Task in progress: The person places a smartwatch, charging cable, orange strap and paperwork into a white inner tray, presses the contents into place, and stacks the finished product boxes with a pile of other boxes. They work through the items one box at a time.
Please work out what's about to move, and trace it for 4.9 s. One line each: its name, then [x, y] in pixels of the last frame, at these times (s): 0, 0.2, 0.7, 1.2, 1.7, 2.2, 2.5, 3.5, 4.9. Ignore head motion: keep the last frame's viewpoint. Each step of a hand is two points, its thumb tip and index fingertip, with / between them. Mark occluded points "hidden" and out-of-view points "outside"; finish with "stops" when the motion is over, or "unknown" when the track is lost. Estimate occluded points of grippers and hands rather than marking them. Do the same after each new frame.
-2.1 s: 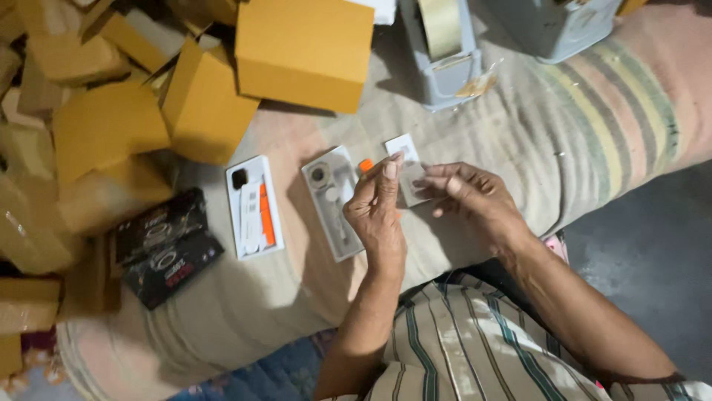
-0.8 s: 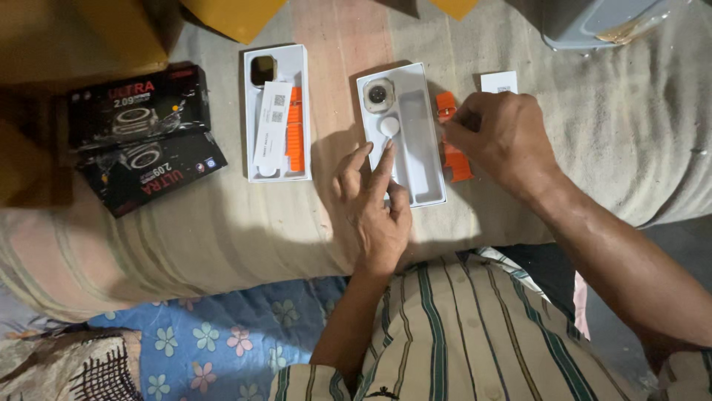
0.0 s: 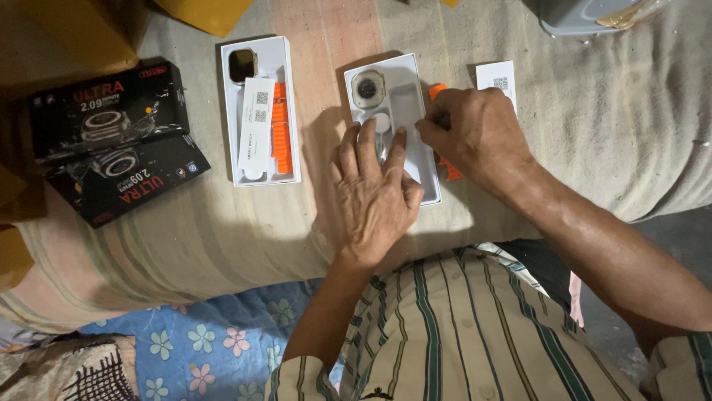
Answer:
white inner tray with smartwatch and cable: [393, 131] [391, 130] [391, 132] [392, 132] [386, 144] [384, 154] [384, 158] stops
left hand: [410, 182]/[399, 132] [428, 181]/[396, 135] [427, 176]/[389, 123] [427, 176]/[397, 139] [437, 202]/[394, 153] [430, 216]/[394, 175] [425, 212]/[398, 179] [415, 150]/[415, 130] [434, 144]/[404, 160]
right hand: [422, 124]/[434, 122] [419, 127]/[435, 126] [422, 124]/[432, 121] [432, 120]/[448, 69] [430, 130]/[440, 86] [428, 138]/[434, 93] [429, 136]/[435, 100] [432, 135]/[418, 107] [422, 173]/[430, 165]

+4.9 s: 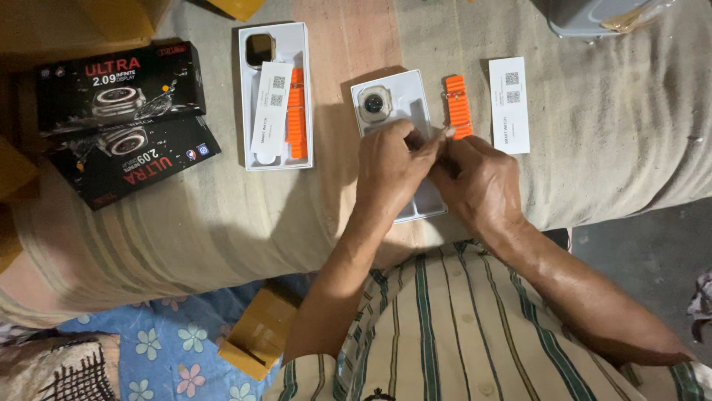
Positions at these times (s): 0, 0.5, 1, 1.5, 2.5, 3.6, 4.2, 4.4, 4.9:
left hand: [449, 131]/[418, 149] [427, 136]/[413, 146] [403, 136]/[395, 141] [393, 136]/[386, 150] [400, 141]/[387, 145] [389, 155]/[382, 159] [388, 156]/[381, 161] [387, 159]/[382, 160] [384, 149]/[377, 158]
right hand: [436, 161]/[444, 154] [427, 172]/[440, 165] [420, 184]/[444, 164] [427, 175]/[435, 162] [445, 177]/[459, 176] stops

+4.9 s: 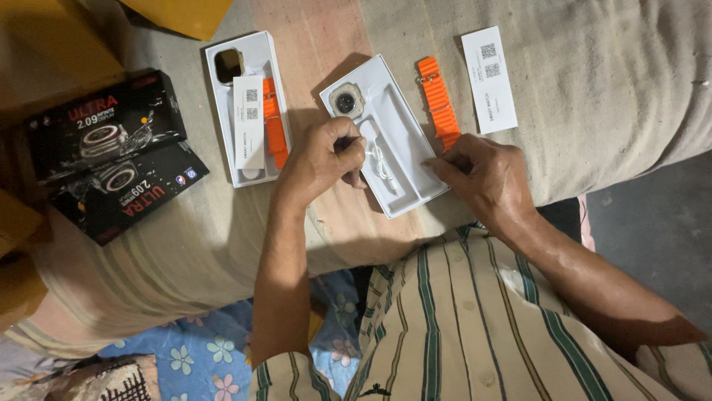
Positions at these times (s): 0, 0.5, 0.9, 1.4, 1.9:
orange watch strap: [439, 104] [439, 104] [440, 102] [442, 108] [411, 122]
right hand: [434, 166]/[449, 164] [454, 155]/[460, 162] [451, 120]/[466, 110] [454, 122]/[463, 108] [432, 133]/[434, 112]

